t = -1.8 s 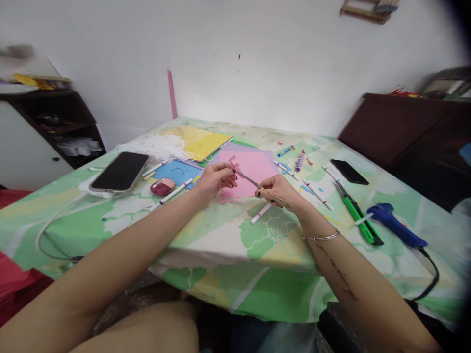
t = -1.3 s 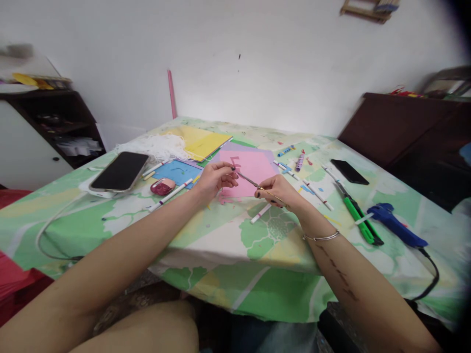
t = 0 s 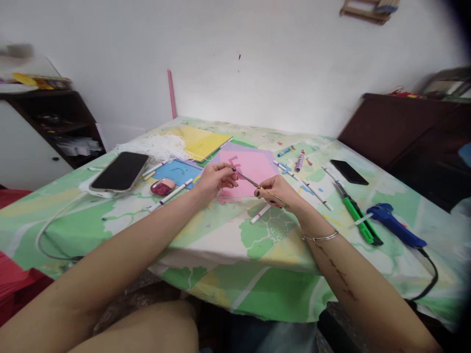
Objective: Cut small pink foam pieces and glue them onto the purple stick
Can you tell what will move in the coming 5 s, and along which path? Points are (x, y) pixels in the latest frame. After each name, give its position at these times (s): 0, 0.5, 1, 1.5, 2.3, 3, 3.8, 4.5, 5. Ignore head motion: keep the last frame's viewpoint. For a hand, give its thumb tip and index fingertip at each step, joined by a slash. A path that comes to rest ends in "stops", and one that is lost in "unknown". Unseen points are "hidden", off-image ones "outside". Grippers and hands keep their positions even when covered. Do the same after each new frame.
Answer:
notched pink foam scrap: (235, 165) (241, 171) (243, 171) (244, 169) (244, 171) stops

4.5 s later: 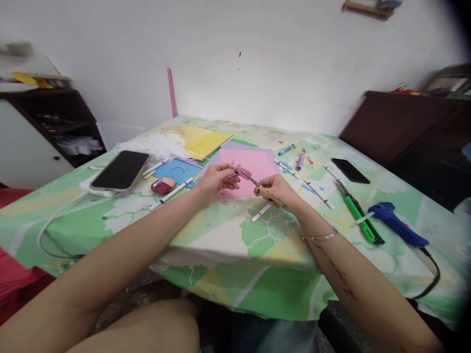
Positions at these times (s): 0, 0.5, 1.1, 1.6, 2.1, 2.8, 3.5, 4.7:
notched pink foam scrap: (242, 172) (243, 171) (241, 172) (235, 166) (235, 165) (235, 163) (232, 195) (232, 195)
left hand: (239, 174)/(237, 173) (238, 174)/(237, 172) (239, 175)/(238, 174) (237, 173)/(236, 172) (236, 173)/(236, 171) (237, 171)/(237, 170) (237, 171)/(237, 174) (235, 190)/(232, 186)
right hand: (251, 190)/(262, 196) (251, 190)/(261, 196) (251, 191)/(261, 196) (252, 191)/(261, 196) (252, 192)/(260, 197) (252, 190)/(262, 196) (249, 190)/(262, 196) (276, 168)/(250, 179)

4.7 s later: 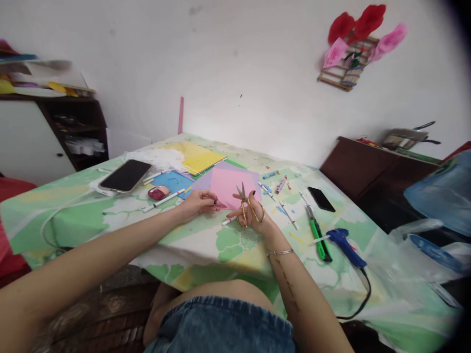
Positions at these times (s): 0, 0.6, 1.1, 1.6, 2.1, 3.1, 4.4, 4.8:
gold-handled scissors: (245, 202) (245, 204) (244, 203) (246, 203) (246, 201) (259, 132) (268, 133) (268, 133)
left hand: (218, 203)/(216, 199) (130, 201)/(133, 198) unknown
right hand: (252, 189)/(232, 195) (245, 192)/(231, 203) (242, 197)/(231, 203) (245, 196)/(233, 201) (246, 194)/(232, 200) (240, 137)/(249, 137) (249, 135)/(257, 138) (250, 133)/(256, 138)

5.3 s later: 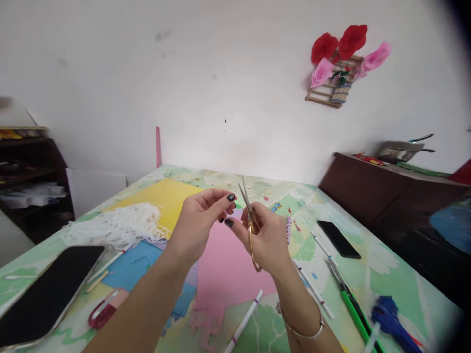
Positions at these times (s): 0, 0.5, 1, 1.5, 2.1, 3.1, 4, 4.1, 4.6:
left hand: (235, 197)/(236, 198) (240, 203)/(240, 204) (242, 203)/(241, 205) (242, 203)/(241, 205) (239, 202)/(243, 205) (235, 202)/(239, 201) stops
right hand: (229, 221)/(246, 226) (221, 224)/(248, 229) (223, 221)/(248, 229) (223, 219)/(250, 230) (222, 221)/(249, 229) (221, 226)/(247, 231) stops

